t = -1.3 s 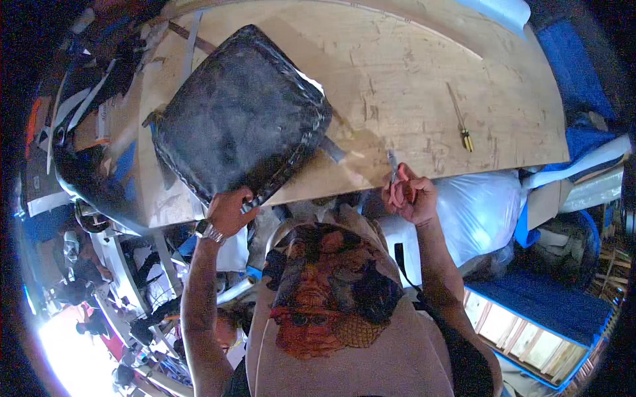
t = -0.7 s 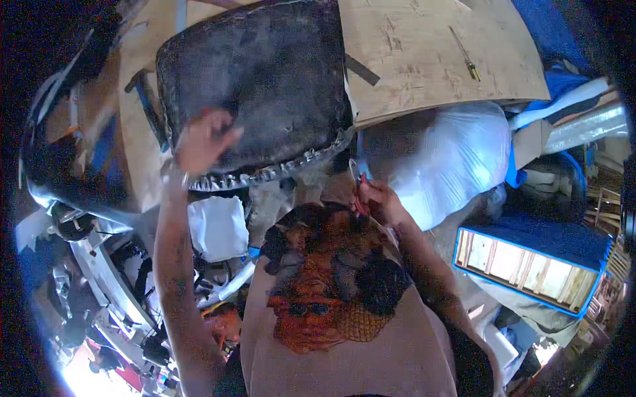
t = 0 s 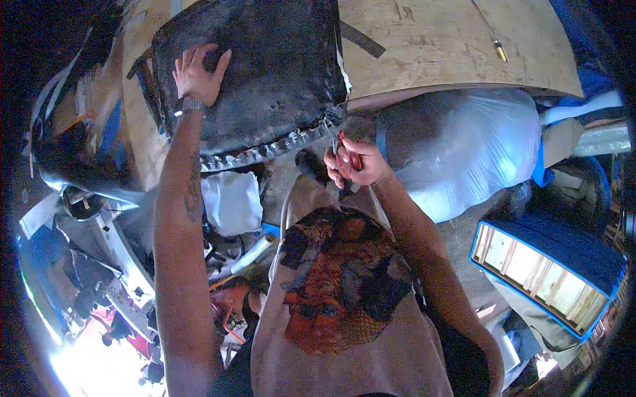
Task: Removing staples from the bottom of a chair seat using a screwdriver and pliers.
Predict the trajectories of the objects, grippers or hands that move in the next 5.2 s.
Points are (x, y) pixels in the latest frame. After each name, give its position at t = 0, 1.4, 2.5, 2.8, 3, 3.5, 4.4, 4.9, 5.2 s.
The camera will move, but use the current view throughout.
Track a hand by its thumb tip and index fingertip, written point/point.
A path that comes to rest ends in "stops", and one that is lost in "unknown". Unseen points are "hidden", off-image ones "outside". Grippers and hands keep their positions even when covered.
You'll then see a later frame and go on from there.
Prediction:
red-handled pliers: (337, 147) (343, 149) (332, 158) (331, 153) (325, 146) (321, 159) (323, 144) (320, 143) (324, 150)
right hand: (349, 138)/(350, 162) (350, 146)/(350, 168) (338, 151)/(333, 174) (331, 144)/(337, 168) (320, 145)/(330, 156) (325, 156)/(322, 178) (330, 142)/(331, 165) (314, 150)/(323, 168) (316, 158)/(322, 162)

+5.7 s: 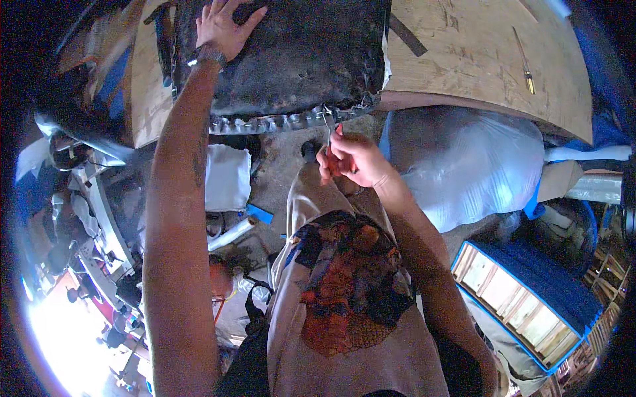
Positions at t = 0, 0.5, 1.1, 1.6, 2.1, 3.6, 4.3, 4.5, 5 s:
red-handled pliers: (333, 134) (329, 136) (326, 149) (324, 137) (324, 148) (326, 143) (322, 147) (313, 148) (318, 136)
right hand: (332, 135)/(331, 159) (322, 144)/(324, 153) (334, 139)/(318, 171) (323, 137)/(330, 147) (336, 135)/(322, 174) (334, 131)/(324, 164) (328, 141)/(317, 171) (320, 140)/(315, 172) (304, 139)/(313, 142)

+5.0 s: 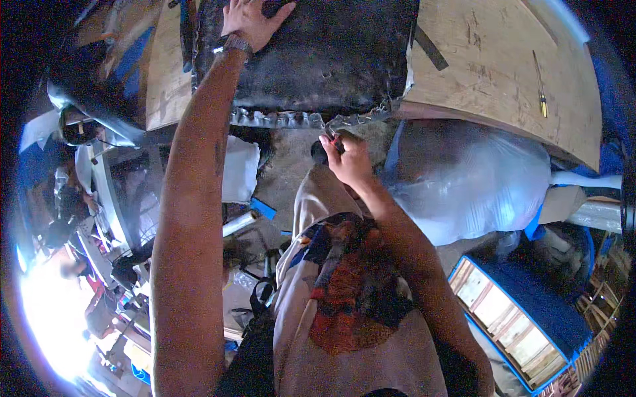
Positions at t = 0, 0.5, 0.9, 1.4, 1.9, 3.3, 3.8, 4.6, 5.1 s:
black chair seat: (306, 46) (302, 47) (302, 49) (306, 47) (305, 48) (304, 31) (282, 30) stops
red-handled pliers: (333, 138) (320, 157) (318, 137) (316, 147) (305, 152) (319, 141) (279, 160) (289, 143) (304, 143)
left hand: (292, 5)/outside (291, 6)/outside (292, 6)/outside (293, 6)/outside (293, 6)/outside (312, 12)/outside (139, 154)/(158, 157) (89, 221)/(95, 228) (56, 265)/(62, 251)
right hand: (319, 140)/(327, 144) (325, 156)/(317, 181) (310, 141)/(311, 153) (321, 143)/(308, 169) (316, 139)/(299, 167) (304, 136)/(310, 151) (296, 148)/(275, 166) (307, 134)/(285, 158) (291, 141)/(293, 148)

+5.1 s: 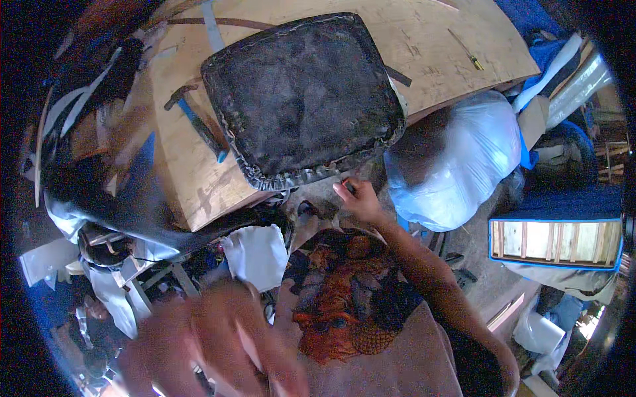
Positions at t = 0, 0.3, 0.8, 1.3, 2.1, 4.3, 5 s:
red-handled pliers: (347, 185) (335, 196) (340, 196) (338, 185) (329, 190) (317, 208) (318, 198)
left hand: (242, 325)/(266, 291) (280, 86)/(269, 74) (290, 103)/(276, 88) (292, 103)/(277, 87) (292, 104)/(277, 87) (303, 117)/(294, 94) (299, 109)/(289, 88)
right hand: (337, 187)/(339, 193) (339, 191)/(333, 210) (345, 184)/(343, 208) (325, 186)/(334, 192) (316, 189)/(324, 196) (319, 205)/(318, 221) (321, 191)/(320, 212)

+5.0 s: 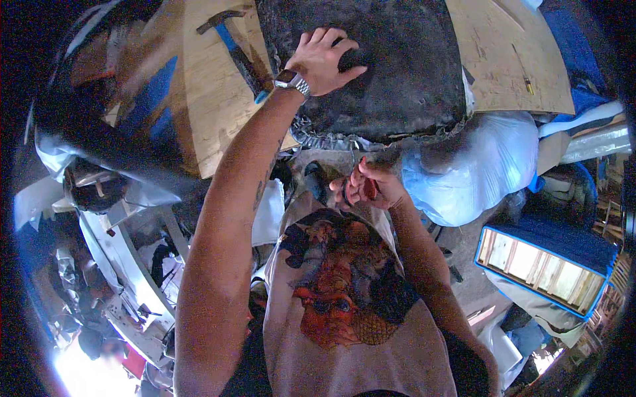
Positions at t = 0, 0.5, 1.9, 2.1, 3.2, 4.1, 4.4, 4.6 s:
black chair seat: (364, 62) (365, 63) (367, 65) (363, 63) (367, 63) (364, 61) (352, 57) (340, 47)
red-handled pliers: (358, 170) (354, 157) (344, 163) (342, 161) (325, 169) (323, 154) (320, 159) (356, 180)
left hand: (359, 68)/(353, 43) (360, 69)/(354, 45) (362, 69)/(355, 43) (360, 67)/(353, 41) (361, 65)/(355, 42) (359, 65)/(354, 40) (343, 59)/(336, 39) (227, 50)/(231, 44)
right hand: (363, 162)/(358, 185) (352, 155)/(358, 178) (330, 160)/(339, 173) (333, 162)/(340, 175) (325, 163)/(316, 183) (318, 156)/(326, 157) (311, 167)/(316, 167) (361, 178)/(355, 180)

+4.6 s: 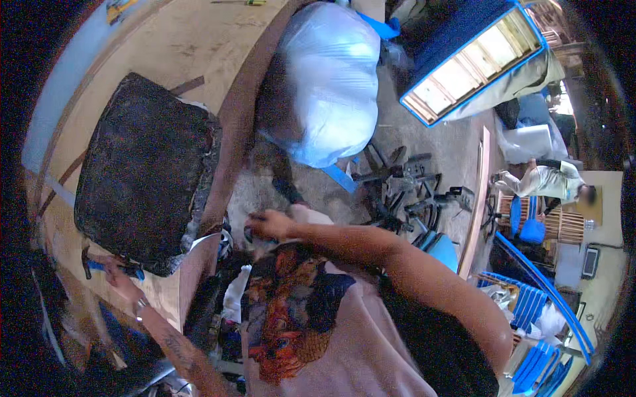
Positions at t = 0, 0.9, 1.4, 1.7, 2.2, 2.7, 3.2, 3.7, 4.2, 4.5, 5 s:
black chair seat: (147, 173) (161, 162) (164, 151) (172, 153) (177, 153) stops
red-handled pliers: (249, 228) (291, 144) (257, 143) (252, 138) (260, 143) (257, 147) (252, 138) (257, 142) (271, 159) (260, 156) (252, 157)
left hand: (110, 263)/(108, 256) (189, 221)/(189, 216) (152, 153)/(133, 157) (153, 148)/(126, 150) (151, 141)/(126, 153) (150, 143)/(126, 151) (150, 142)/(126, 152) (150, 143)/(126, 152) (147, 144)/(122, 153) (151, 140)/(127, 149) (150, 138)/(125, 147)
right hand: (248, 225)/(251, 227) (295, 157)/(297, 158) (258, 142)/(259, 159) (245, 134)/(266, 140) (265, 146)/(276, 147) (251, 156)/(261, 157) (253, 148)/(257, 141) (261, 147)/(262, 140) (274, 165)/(281, 173) (256, 150)/(270, 168) (249, 163)/(256, 160)

